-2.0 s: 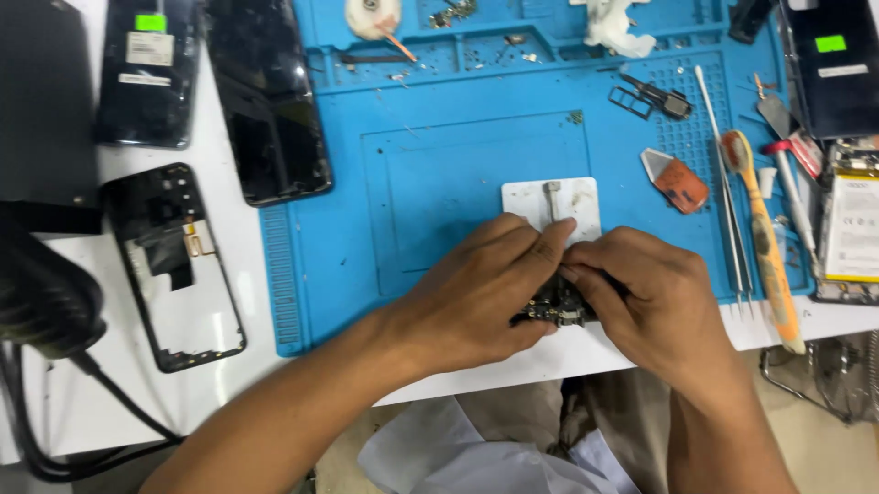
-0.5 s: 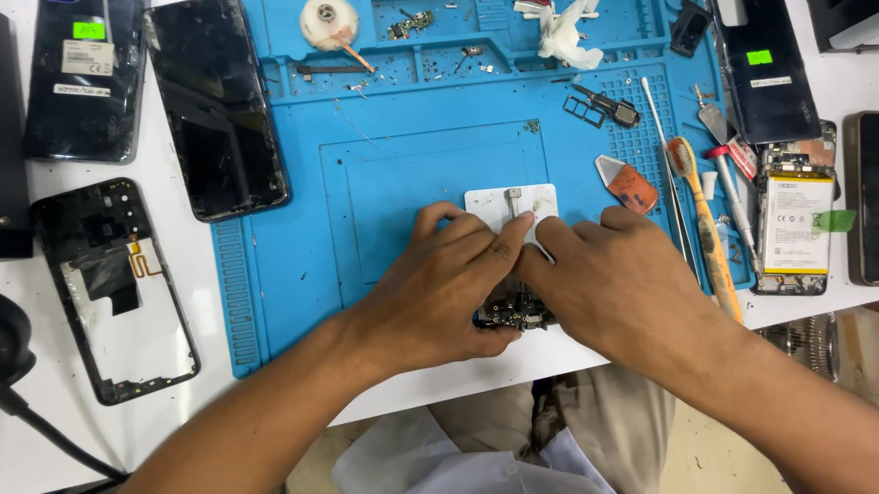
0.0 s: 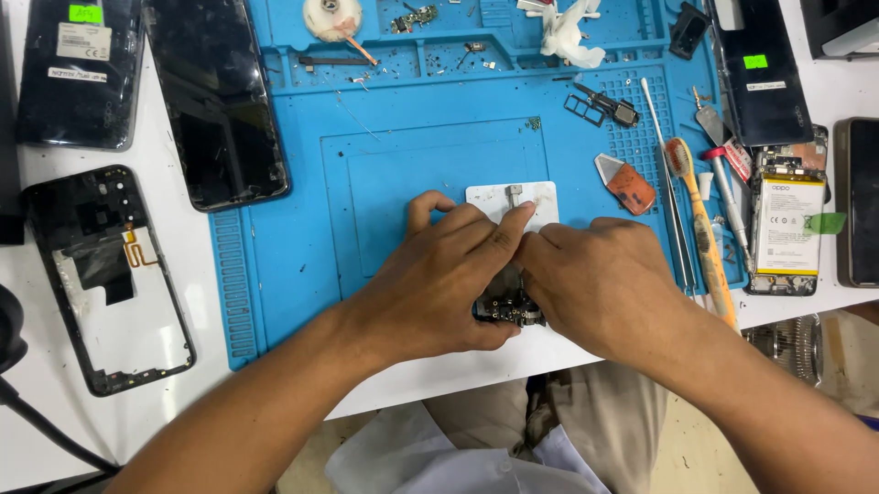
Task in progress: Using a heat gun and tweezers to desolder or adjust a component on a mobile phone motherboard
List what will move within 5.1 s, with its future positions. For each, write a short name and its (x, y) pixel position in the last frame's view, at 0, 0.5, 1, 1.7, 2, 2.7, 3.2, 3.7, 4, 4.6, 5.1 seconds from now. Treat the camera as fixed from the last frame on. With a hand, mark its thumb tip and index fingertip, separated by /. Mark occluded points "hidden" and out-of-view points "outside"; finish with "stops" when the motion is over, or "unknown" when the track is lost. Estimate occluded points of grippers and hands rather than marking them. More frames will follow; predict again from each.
silver metal circuit board holder: (514, 240) (523, 252) (519, 247) (520, 244) (522, 242) (532, 240) stops
small black phone circuit board: (511, 312) (513, 309) (519, 306) (517, 302) (548, 300) stops
left hand: (512, 327)/(528, 208) (515, 330)/(537, 220) (517, 319)/(536, 229) (520, 321)/(537, 227) (530, 330)/(541, 229) (543, 286)/(547, 263) (537, 275)/(534, 284) (534, 270)/(534, 283) (536, 273)/(536, 278) (534, 274)/(532, 280) (539, 263)/(553, 250)
right hand: (543, 262)/(543, 269) (571, 244)/(566, 250) (556, 314)/(542, 294) (565, 316)/(558, 302) (580, 305)/(567, 301) (599, 307)/(582, 281) (600, 271)/(595, 267) (590, 257)/(597, 254) (590, 253)/(596, 251) (579, 264)/(579, 261) (598, 264)/(591, 262)

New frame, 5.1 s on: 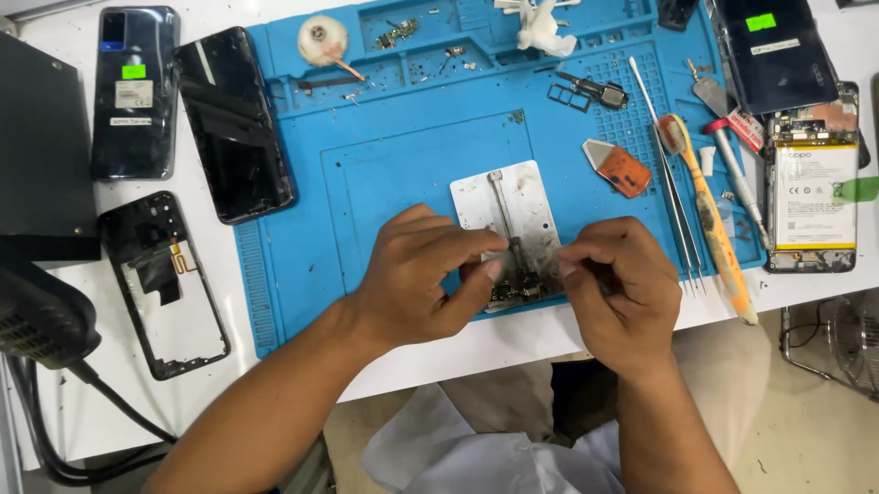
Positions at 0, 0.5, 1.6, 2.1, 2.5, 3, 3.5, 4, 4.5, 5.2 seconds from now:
black hot air gun: (30, 305) (30, 305) (30, 305) (30, 305) (30, 305) (30, 305) (30, 305) (30, 305) (30, 305) outside
long metal tweezers: (679, 220) (679, 220) (679, 220) (679, 220) (679, 220) (679, 220) (679, 220) (679, 220) (679, 220) (705, 170)
left hand: (496, 256)/(509, 243) (516, 244)/(521, 230) (513, 239)/(515, 240) (490, 244)/(514, 234) (492, 243)/(506, 219) (495, 265)/(508, 246) (481, 269)/(500, 245) (404, 165)/(388, 122) (198, 362)/(199, 344) outside/(41, 285)
right hand: (571, 254)/(561, 252) (588, 252)/(577, 247) (581, 257)/(572, 253) (577, 258)/(568, 252) (641, 362)/(646, 362) (649, 393)/(643, 390) (601, 325)/(606, 317) (713, 298)/(709, 278) (680, 209)/(712, 179) (726, 213)/(721, 216)

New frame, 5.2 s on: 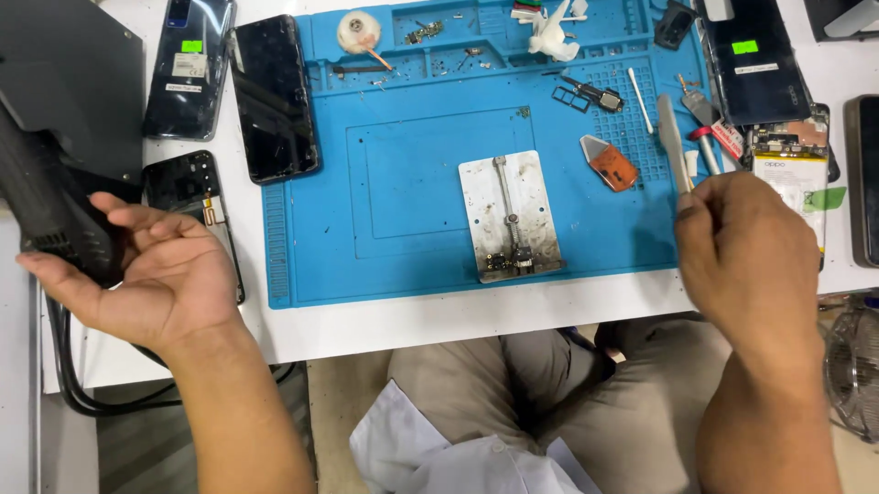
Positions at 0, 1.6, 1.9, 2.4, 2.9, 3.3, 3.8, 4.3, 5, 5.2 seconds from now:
black hot air gun: (34, 185) (301, 146) hidden hidden hidden (427, 117) (443, 121) (460, 143) (465, 147) (465, 149)
long metal tweezers: (679, 165) (721, 226) (727, 221) (693, 218) (665, 213) (666, 211) (681, 223) (597, 192) (593, 196) (592, 198)
left hand: (31, 260)/(92, 212) (95, 98)/(251, 55) unknown
right hand: (699, 209)/(696, 213) (659, 225)/(688, 210) (661, 222)/(688, 207) (663, 219)/(693, 204) (676, 220)/(661, 208) (684, 221)/(674, 209) (646, 240)/(673, 225) (599, 238)/(616, 209) (592, 238)/(608, 211) (592, 238)/(606, 212)

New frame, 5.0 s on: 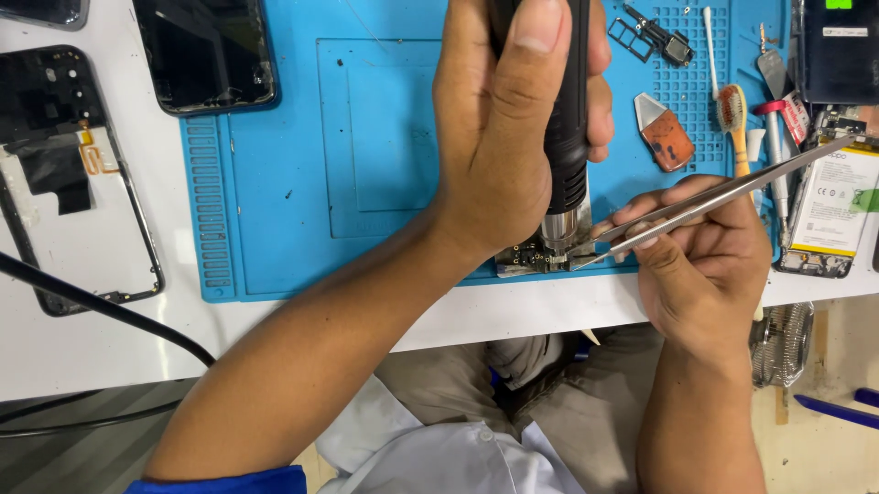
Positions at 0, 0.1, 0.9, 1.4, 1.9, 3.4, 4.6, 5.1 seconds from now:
black hot air gun: (567, 110) (566, 112) (555, 117) (552, 118) (555, 118) (548, 117) (561, 116) (558, 120)
long metal tweezers: (714, 200) (714, 202) (714, 203) (746, 216) (762, 216) (729, 229) (729, 217) (722, 214)
left hand: (540, 13)/(566, 27) (536, 10)/(563, 25) (534, 14)/(560, 19) (533, 16)/(559, 21) (525, 11)/(552, 26) (521, 5)/(549, 20) (550, 22)/(571, 21) (546, 21)/(562, 37)
right hand: (649, 236)/(668, 200) (649, 236)/(667, 202) (650, 237)/(655, 208) (723, 242)/(721, 204) (715, 233)/(726, 216) (672, 253)/(698, 228) (649, 243)/(661, 221) (644, 241)/(660, 219)

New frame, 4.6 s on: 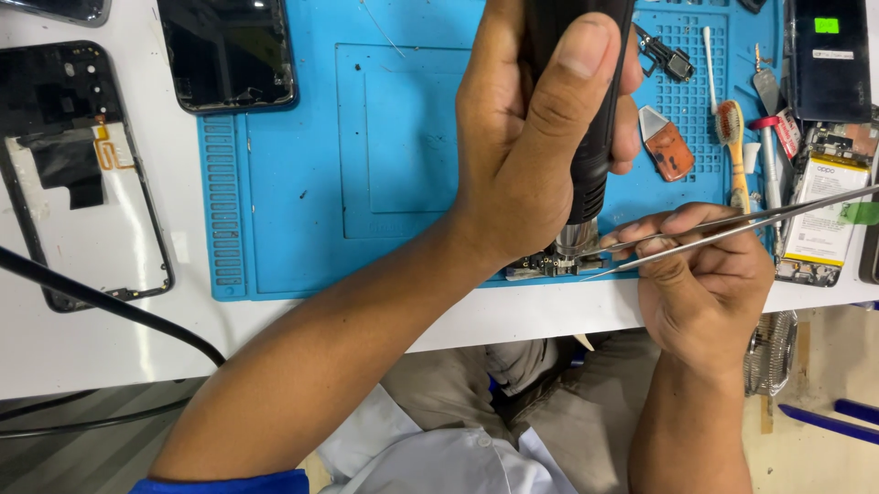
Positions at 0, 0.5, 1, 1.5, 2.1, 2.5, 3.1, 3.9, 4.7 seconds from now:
left hand: (594, 35)/(608, 36) (591, 35)/(598, 50) (578, 30)/(592, 41) stops

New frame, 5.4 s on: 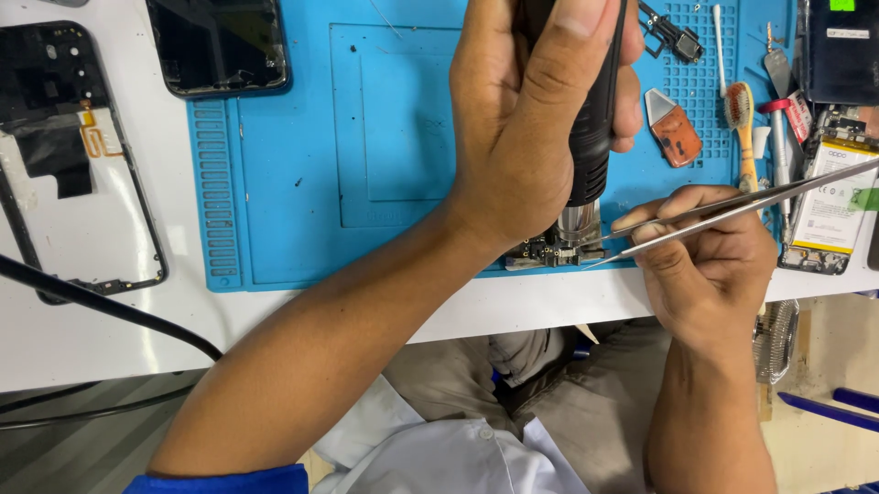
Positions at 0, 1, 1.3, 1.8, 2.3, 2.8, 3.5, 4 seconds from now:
long metal tweezers: (735, 207) (730, 202) (725, 199) (720, 193) (722, 205) (718, 203) (730, 235) (719, 214)
left hand: (588, 3)/(608, 10) (592, 2)/(606, 12) outside/(605, 12) outside/(599, 9) outside/(606, 9) outside/(611, 18) outside/(620, 29) outside/(619, 28)
right hand: (646, 231)/(665, 213) (640, 236)/(654, 213) (641, 228)/(659, 212) (639, 223)/(650, 210) (639, 239)/(646, 214) (638, 233)/(646, 218) (633, 250)/(647, 236) (640, 242)/(645, 225)

